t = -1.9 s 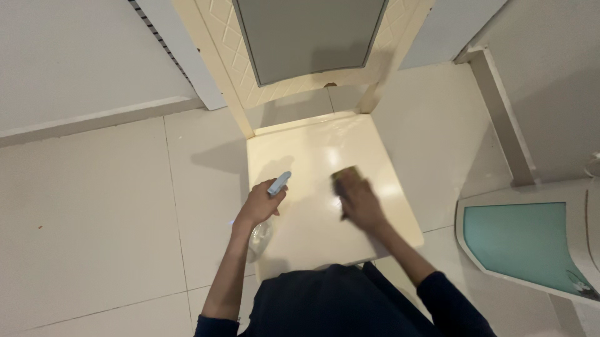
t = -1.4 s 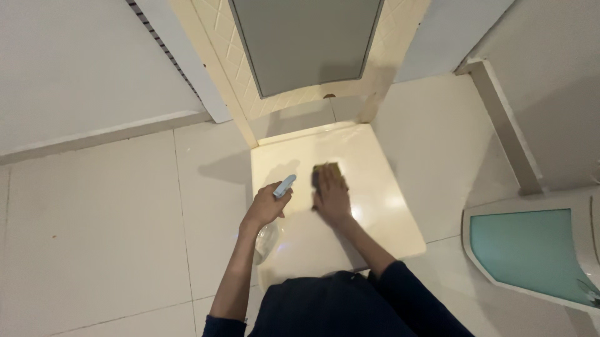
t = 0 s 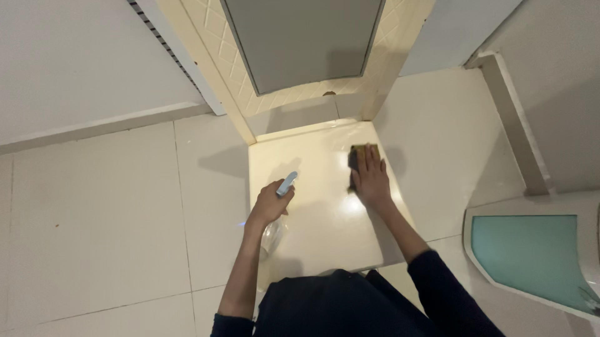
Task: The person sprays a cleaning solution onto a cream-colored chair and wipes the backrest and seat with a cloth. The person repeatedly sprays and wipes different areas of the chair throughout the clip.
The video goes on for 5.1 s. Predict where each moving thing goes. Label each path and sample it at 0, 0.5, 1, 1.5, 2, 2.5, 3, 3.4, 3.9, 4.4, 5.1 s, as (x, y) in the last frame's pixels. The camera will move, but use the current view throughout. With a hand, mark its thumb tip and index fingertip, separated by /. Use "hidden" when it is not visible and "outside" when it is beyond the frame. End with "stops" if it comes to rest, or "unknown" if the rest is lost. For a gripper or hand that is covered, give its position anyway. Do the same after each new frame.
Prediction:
clear spray bottle with blue trigger: (276, 219) (274, 221) (289, 218) (309, 213) (317, 202) (318, 206) (323, 206) (324, 203) (322, 202) (334, 215) (320, 221)
yellow and black cleaning cloth: (364, 163) (333, 165) (375, 169) (378, 149) (386, 174) (369, 139) (400, 206) (372, 156) (372, 138) (401, 208) (386, 185)
left hand: (292, 190)/(292, 189) (291, 191)/(291, 190) (309, 189)/(308, 188) (334, 186)/(331, 187) (340, 178)/(338, 178) (343, 181)/(341, 180) (350, 183)/(349, 182) (347, 180)/(347, 179) (347, 178)/(346, 177) (365, 194)/(364, 193) (349, 201)/(349, 201)
right hand: (353, 172)/(361, 149) (324, 179)/(330, 153) (362, 181)/(374, 156) (370, 157)/(383, 136) (372, 181)/(389, 160) (361, 147)/(373, 126) (385, 214)/(403, 193) (359, 164)/(375, 141) (363, 146)/(377, 128) (390, 215)/(409, 195) (367, 190)/(384, 168)

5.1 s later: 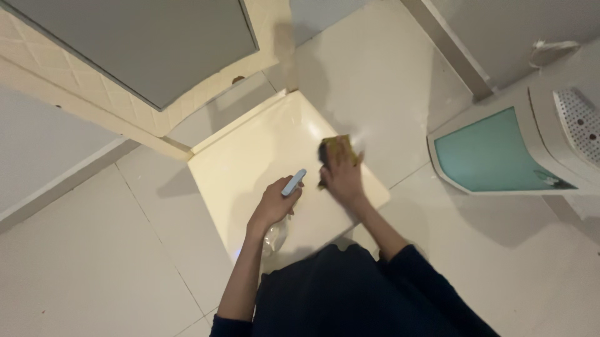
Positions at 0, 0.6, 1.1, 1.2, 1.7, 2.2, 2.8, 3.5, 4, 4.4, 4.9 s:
clear spray bottle with blue trigger: (279, 218) (264, 222) (253, 225) (252, 223) (244, 225) (243, 227) (243, 221) (234, 231) (223, 234) (217, 243) (210, 247)
yellow and black cleaning cloth: (336, 155) (329, 149) (299, 184) (313, 174) (278, 163) (308, 155) (298, 172) (269, 149) (300, 135) (254, 143) (277, 154)
left hand: (300, 189)/(301, 187) (279, 191)/(281, 188) (267, 191)/(268, 188) (267, 190)/(268, 187) (257, 190)/(258, 190) (256, 190)/(258, 190) (259, 185)/(261, 183) (245, 193)/(246, 191) (232, 196)/(235, 195) (223, 204)/(226, 200) (217, 207)/(220, 205)
right hand: (320, 167)/(329, 139) (320, 165)/(323, 138) (297, 207)/(292, 178) (309, 195)/(306, 166) (271, 182)/(271, 152) (298, 173)/(300, 144) (288, 193)/(289, 161) (260, 168)/(258, 137) (289, 150)/(291, 121) (242, 160)/(243, 132) (270, 172)/(269, 141)

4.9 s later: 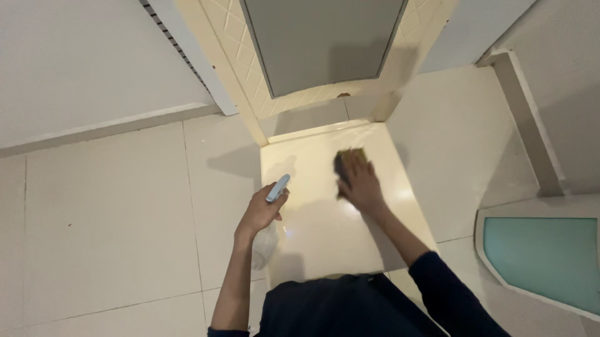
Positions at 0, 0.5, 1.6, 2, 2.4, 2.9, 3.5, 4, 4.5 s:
clear spray bottle with blue trigger: (266, 228) (277, 228) (356, 213) (362, 214) (363, 212) (368, 215) (369, 226) (375, 200) (379, 197)
yellow and black cleaning cloth: (350, 167) (310, 166) (307, 170) (302, 181) (289, 205) (310, 154) (276, 216) (284, 165) (302, 211)
left hand: (287, 194)/(286, 193) (292, 194)/(293, 192) (318, 170)/(320, 154) (321, 183)/(312, 161) (303, 214)/(298, 191) (320, 161)/(319, 139) (291, 221)/(280, 201) (299, 168)/(289, 148) (313, 223)/(313, 199)
right hand: (337, 181)/(346, 153) (297, 181)/(304, 156) (353, 179)/(351, 166) (361, 172)/(352, 173) (345, 174)/(344, 177) (349, 173)/(351, 173) (337, 196)/(339, 203) (359, 163)/(356, 165) (367, 158)/(364, 159)

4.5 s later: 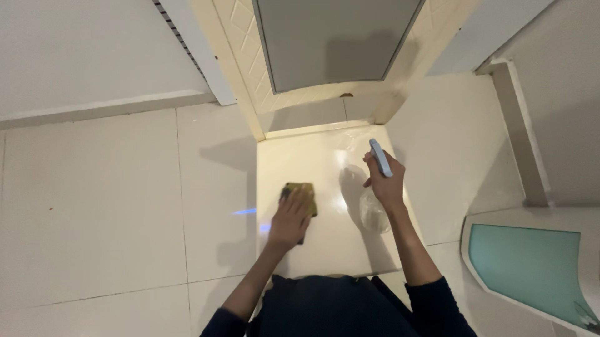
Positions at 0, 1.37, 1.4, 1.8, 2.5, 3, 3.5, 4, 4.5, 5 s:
clear spray bottle with blue trigger: (378, 195) (372, 208) (374, 208) (380, 209) (358, 199) (357, 199) (358, 199) (358, 199) (359, 198) (357, 206)
yellow and black cleaning cloth: (298, 203) (270, 163) (271, 158) (320, 141) (268, 173) (269, 157) (266, 210) (264, 155) (264, 209) (268, 158)
left hand: (309, 216)/(310, 192) (287, 169)/(272, 147) (288, 164)/(272, 142) (334, 149)/(330, 127) (282, 177)/(270, 158) (278, 160)/(264, 143) (274, 216)/(263, 196) (274, 156)/(258, 140) (278, 213)/(262, 194) (282, 159)/(266, 141)
right hand: (369, 154)/(366, 156) (348, 170)/(348, 172) (348, 170)/(348, 173) (361, 168)/(357, 169) (331, 163)/(332, 168) (328, 164)/(331, 168) (332, 165)/(330, 166) (331, 166)/(330, 165) (330, 167)/(330, 169) (325, 174)/(330, 181)

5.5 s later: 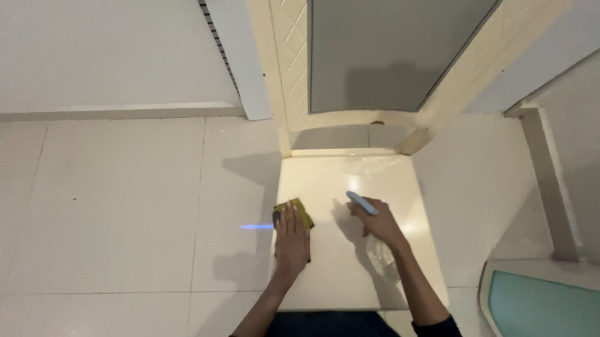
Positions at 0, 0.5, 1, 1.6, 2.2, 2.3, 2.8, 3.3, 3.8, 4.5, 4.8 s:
clear spray bottle with blue trigger: (379, 240) (379, 251) (373, 242) (374, 247) (383, 242) (381, 249) (375, 265) (376, 268) (379, 270) (374, 265) (371, 261)
yellow and black cleaning cloth: (292, 220) (297, 183) (303, 189) (294, 184) (296, 207) (294, 207) (300, 216) (296, 196) (280, 221) (289, 226) (290, 203)
left hand: (307, 228)/(293, 207) (312, 187)/(296, 168) (318, 196)/(305, 175) (307, 190)/(294, 170) (310, 216)/(301, 193) (308, 213)/(300, 191) (316, 228)/(311, 202) (310, 202)/(305, 181) (290, 231)/(289, 208) (299, 235)/(295, 210) (304, 208)/(296, 186)
right hand: (351, 206)/(350, 203) (347, 214)/(348, 218) (344, 207)/(344, 207) (344, 210)/(345, 208) (344, 216)/(346, 218) (342, 224)/(342, 223) (337, 234)/(344, 236) (337, 235)/(345, 239) (341, 238)/(341, 235) (337, 235)/(339, 233) (332, 240)/(337, 239)

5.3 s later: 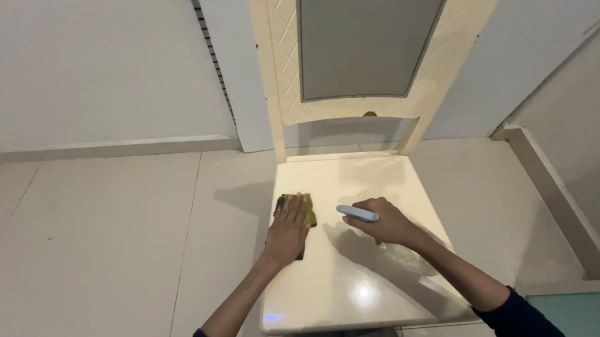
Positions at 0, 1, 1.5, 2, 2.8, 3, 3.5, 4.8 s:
clear spray bottle with blue trigger: (396, 245) (401, 238) (406, 235) (413, 236) (407, 249) (403, 254) (408, 260) (393, 244)
yellow and black cleaning cloth: (294, 216) (293, 207) (293, 204) (322, 233) (328, 221) (301, 231) (323, 182) (284, 206)
left hand: (307, 225)/(303, 199) (307, 215)/(299, 190) (307, 209)/(299, 187) (331, 248)/(337, 222) (340, 236)/(344, 210) (312, 244)/(316, 217) (334, 188)/(332, 168) (297, 210)/(284, 188)
right hand: (345, 219)/(352, 225) (352, 213)/(359, 216) (361, 200)/(369, 208) (367, 198)/(379, 210) (376, 196)/(375, 202) (369, 197)/(368, 209) (365, 204)/(366, 221) (349, 200)/(351, 208)

